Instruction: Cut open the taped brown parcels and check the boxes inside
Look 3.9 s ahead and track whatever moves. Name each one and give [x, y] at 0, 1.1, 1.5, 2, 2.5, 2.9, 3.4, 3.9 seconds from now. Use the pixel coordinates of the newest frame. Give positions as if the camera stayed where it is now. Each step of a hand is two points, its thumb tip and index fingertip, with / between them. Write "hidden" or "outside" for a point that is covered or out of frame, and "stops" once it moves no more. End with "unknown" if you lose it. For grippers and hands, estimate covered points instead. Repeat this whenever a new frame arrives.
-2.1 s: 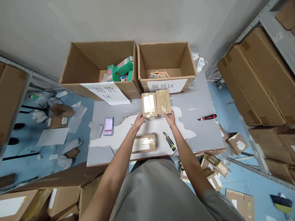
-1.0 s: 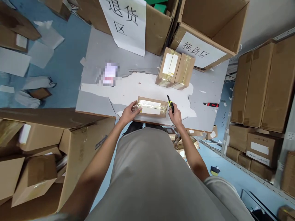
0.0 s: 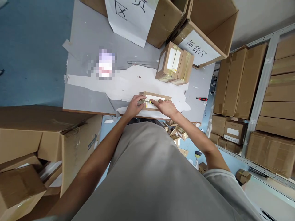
taped brown parcel with white label: [156, 102] [155, 102] [155, 103] [146, 103] [163, 101] [166, 101] stops
black and yellow utility knife: [150, 101] [178, 104] [180, 104] [175, 105] [187, 99] [186, 101] [171, 106] [169, 105]
left hand: [145, 104]/[146, 98] [145, 102]/[143, 97] [146, 102]/[143, 98] [129, 99]/[125, 95] [156, 102]/[153, 99] [164, 95]/[161, 93] stops
right hand: [158, 105]/[151, 99] [179, 106]/[173, 104] [177, 107]/[172, 105] [163, 104]/[162, 108] [177, 100]/[176, 104] [180, 102]/[178, 101] [166, 111]/[166, 102] [165, 111]/[165, 103]

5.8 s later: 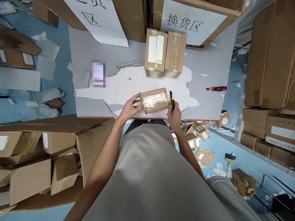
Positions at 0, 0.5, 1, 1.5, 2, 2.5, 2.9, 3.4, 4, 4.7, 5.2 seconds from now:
black and yellow utility knife: [161, 107] [172, 103] [169, 106] [151, 113] [151, 114] [148, 114] [146, 108] [143, 109] [145, 110] [169, 104] [174, 99]
left hand: [144, 106]/[142, 93] [146, 108]/[144, 91] [146, 110]/[145, 93] [147, 110]/[146, 92] [147, 111]/[147, 93] [147, 111]/[146, 92] [146, 109]/[146, 91] [142, 106]/[140, 92] [142, 107]/[143, 102] [144, 110]/[144, 101] [146, 111]/[145, 99]

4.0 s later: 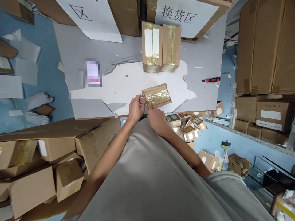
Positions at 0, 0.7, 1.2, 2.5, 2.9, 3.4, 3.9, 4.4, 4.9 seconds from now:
taped brown parcel with white label: [156, 96] [157, 98] [156, 97] [149, 95] [148, 95] [148, 95] [149, 96] [149, 97] [141, 99]
black and yellow utility knife: [147, 104] [170, 96] [174, 92] hidden [164, 98] [163, 98] [163, 99] [167, 106] [166, 96]
left hand: [144, 102]/[144, 97] [146, 105]/[145, 97] [148, 106]/[145, 94] [159, 99]/[162, 96] [159, 99]/[162, 97] [159, 100]/[162, 95] [157, 101]/[163, 96] [157, 102]/[161, 95] [133, 108]/[130, 94]
right hand: [152, 112]/[150, 103] [169, 103]/[169, 94] [165, 97]/[171, 95] unknown

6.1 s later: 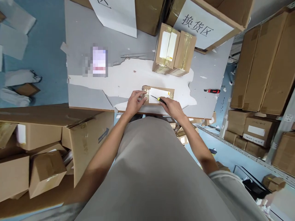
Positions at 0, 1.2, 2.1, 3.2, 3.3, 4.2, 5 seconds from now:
taped brown parcel with white label: [158, 96] [160, 98] [165, 101] [162, 101] [163, 101] [163, 100] [158, 100]
black and yellow utility knife: [160, 99] [152, 98] [163, 103] [168, 103] [170, 103] [162, 102] [176, 102]
left hand: [146, 98]/[146, 93] [143, 100]/[146, 92] [152, 102]/[151, 100] [150, 99]/[150, 100] [150, 99]/[149, 99] [152, 98]/[150, 99] [144, 97]/[143, 97]
right hand: [161, 102]/[159, 98] [157, 99]/[154, 100] [169, 106]/[164, 104] [175, 106]/[170, 105] [179, 107]/[173, 105] [168, 103]/[163, 102] [183, 105]/[179, 106]

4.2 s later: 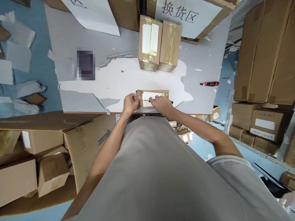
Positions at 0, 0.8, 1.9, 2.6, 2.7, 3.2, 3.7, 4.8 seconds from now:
taped brown parcel with white label: [152, 98] [147, 98] [143, 102] [138, 97] [136, 95] [131, 94] [115, 99] [118, 100]
black and yellow utility knife: [150, 100] [166, 100] [163, 108] [157, 100] [161, 97] [151, 94] [133, 98] [137, 97]
left hand: [140, 98]/[138, 98] [131, 97]/[130, 97] [132, 92]/[127, 92] [138, 92]/[135, 83] [136, 91]/[131, 81] [121, 89]/[120, 79] [94, 77]/[92, 70] [98, 93]/[107, 91]
right hand: [156, 101]/[153, 100] [173, 102]/[169, 103] [164, 109]/[162, 107] [158, 102]/[156, 99] [158, 98]/[158, 96] [145, 93]/[148, 99] [126, 99]/[131, 94] [130, 96]/[136, 92]

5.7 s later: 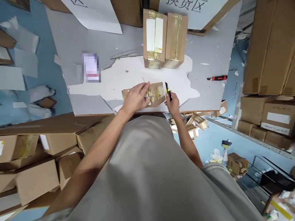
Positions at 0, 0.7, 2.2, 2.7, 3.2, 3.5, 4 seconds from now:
taped brown parcel with white label: [145, 95] [140, 100] [149, 95] [149, 95] [149, 94] [150, 94] [151, 94]
black and yellow utility knife: [169, 93] [161, 98] hidden [145, 104] [143, 103] [144, 106] hidden
left hand: [145, 99]/[150, 81] [149, 98]/[152, 90] [139, 100]/[137, 88] [139, 92]/[137, 91] [138, 92]/[138, 91] [137, 92]/[138, 91] [138, 94]/[140, 92]
right hand: [166, 93]/[164, 93] [161, 100]/[158, 96] unknown

